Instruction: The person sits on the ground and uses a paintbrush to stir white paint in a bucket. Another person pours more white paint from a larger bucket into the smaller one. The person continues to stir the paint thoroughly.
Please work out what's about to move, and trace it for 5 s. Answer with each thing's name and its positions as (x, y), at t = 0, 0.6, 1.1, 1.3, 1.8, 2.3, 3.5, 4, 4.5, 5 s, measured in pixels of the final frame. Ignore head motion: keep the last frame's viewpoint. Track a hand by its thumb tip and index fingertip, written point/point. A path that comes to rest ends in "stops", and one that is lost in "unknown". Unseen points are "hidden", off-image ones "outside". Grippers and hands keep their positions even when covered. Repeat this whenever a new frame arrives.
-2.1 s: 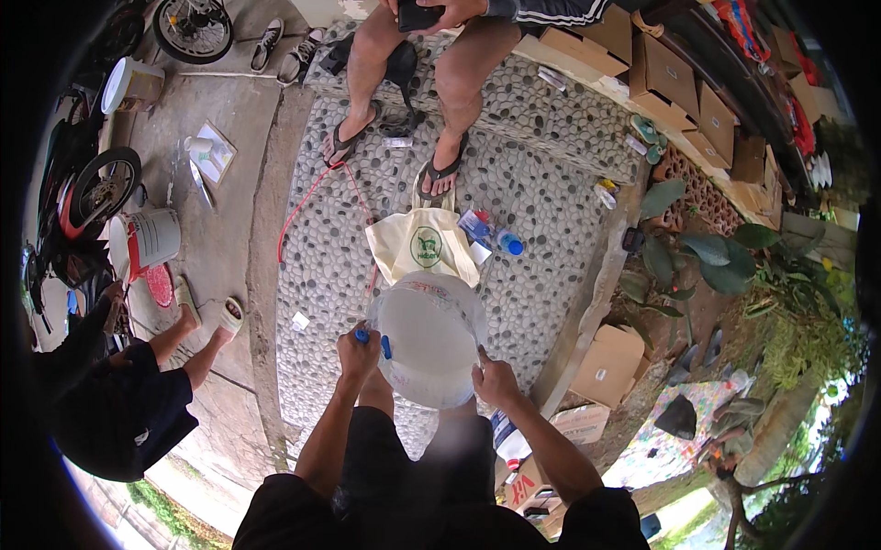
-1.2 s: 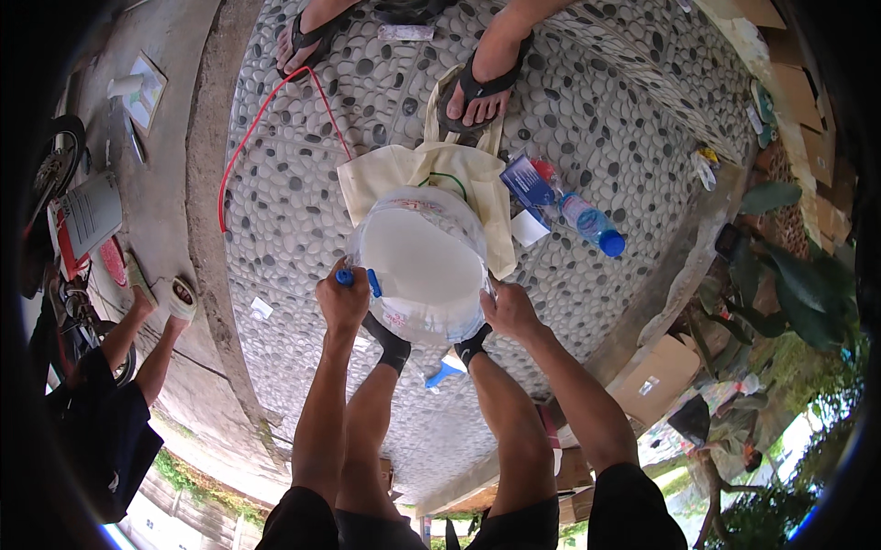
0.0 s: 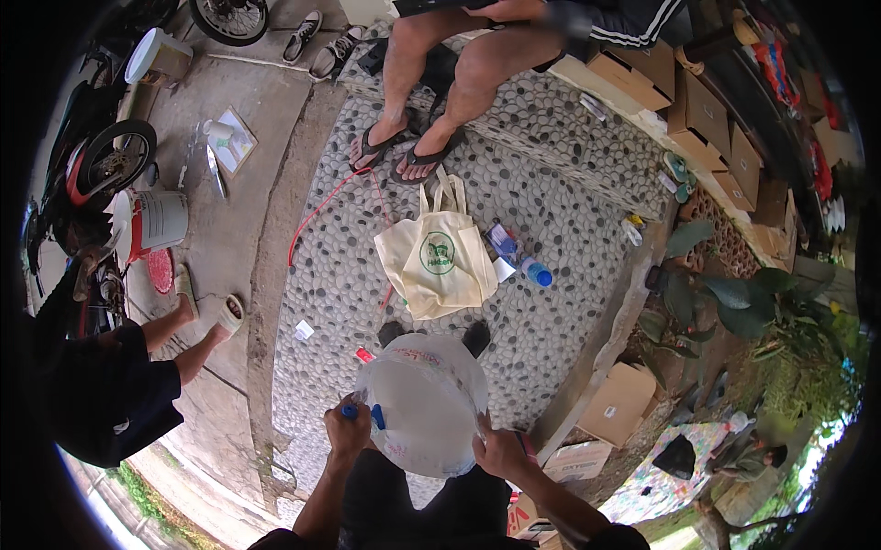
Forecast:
clear plastic bucket of white paint: (423, 403) (428, 361) (427, 328) (427, 318) (434, 295) stops
paint-covered blue-handled paintbrush: (369, 415) (379, 370) (380, 333) (383, 323) (397, 298) (401, 289) (436, 257) (436, 259) (388, 293) (387, 290)
left hand: (360, 403)/(360, 397) (370, 357)/(370, 358) (372, 322)/(370, 327) (377, 309)/(373, 316) (389, 287)/(384, 295) (396, 297)/(383, 284) (439, 262)/(430, 257) (436, 264)/(430, 260) (384, 298)/(381, 292) (392, 291)/(398, 291)
right hand: (474, 437)/(481, 413) (481, 388)/(487, 363) (476, 347)/(478, 329) (472, 329)/(473, 317) (473, 300)/(475, 298) (476, 295)/(481, 287) (472, 297)/(487, 278) (480, 299)/(494, 281) (481, 270)/(495, 260) (488, 270)/(494, 268)

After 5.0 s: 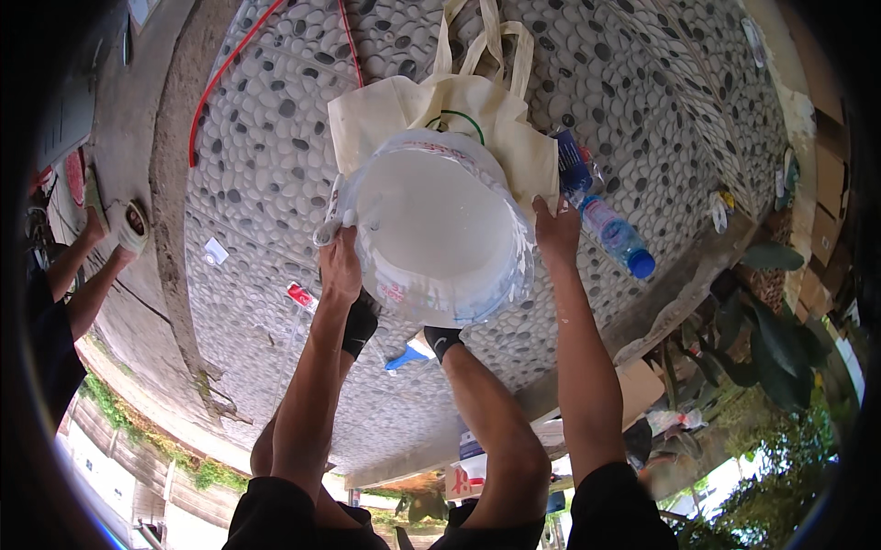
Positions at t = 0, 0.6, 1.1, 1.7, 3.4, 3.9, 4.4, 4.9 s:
paint-covered blue-handled paintbrush: (335, 213) (334, 226) (329, 251) (375, 262) (433, 284) (401, 195) (245, 198) (374, 148)
left hand: (343, 220)/(357, 216) (350, 232)/(338, 209) (303, 270)/(312, 268) (369, 277)/(377, 238) (402, 333)/(435, 317) (393, 262)/(440, 241) (185, 219)/(202, 204) (344, 161)/(344, 159)
right hand: (534, 202)/(542, 200) (506, 240)/(518, 231) (507, 239)/(520, 228) (506, 236)/(517, 224) (504, 243)/(515, 230) (505, 237)/(517, 225) (503, 242)/(519, 227) (505, 253)/(523, 235)

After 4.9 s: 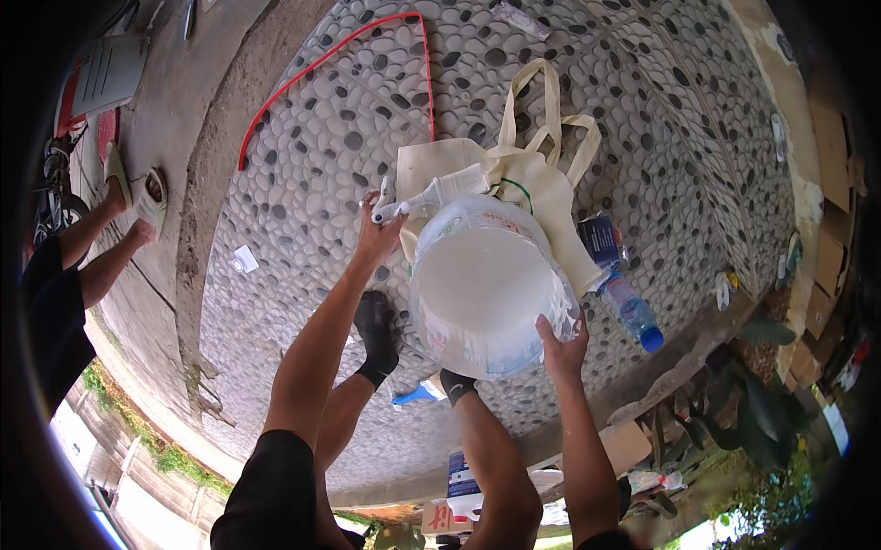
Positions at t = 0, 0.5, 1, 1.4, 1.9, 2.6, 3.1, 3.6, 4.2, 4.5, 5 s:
clear plastic bucket of white paint: (489, 286) (485, 287) (483, 284) (475, 286) (482, 286) (487, 297) (520, 326) (517, 275) (522, 285) (509, 276) (511, 273)
paint-covered blue-handled paintbrush: (431, 197) (414, 229) (411, 230) (411, 231) (414, 244) (432, 213) (472, 215) (470, 192) (355, 234) (432, 298) (421, 214)
cream tote bag with green logo: (509, 187) (509, 187) (509, 187) (509, 187) (509, 187) (540, 204) (593, 226) (569, 197) (586, 265) stops
left hand: (401, 205)/(400, 201) (410, 244)/(411, 215) (427, 270)/(428, 223) (409, 257)/(426, 226) (415, 273)/(410, 252) (420, 274)/(404, 262) (451, 289)/(437, 279) (455, 248)/(441, 239) (325, 324)/(320, 290) (395, 352)/(403, 326) (442, 263)/(420, 250)
right hand: (540, 317)/(557, 302) (541, 317)/(557, 299) (545, 315)/(551, 309) (540, 316)/(544, 318) (543, 315)/(552, 316) (534, 345)/(537, 347) (565, 372)/(564, 377) (555, 321)/(556, 322) (552, 347)/(594, 327) (541, 329)/(569, 309) (562, 314)/(571, 306)

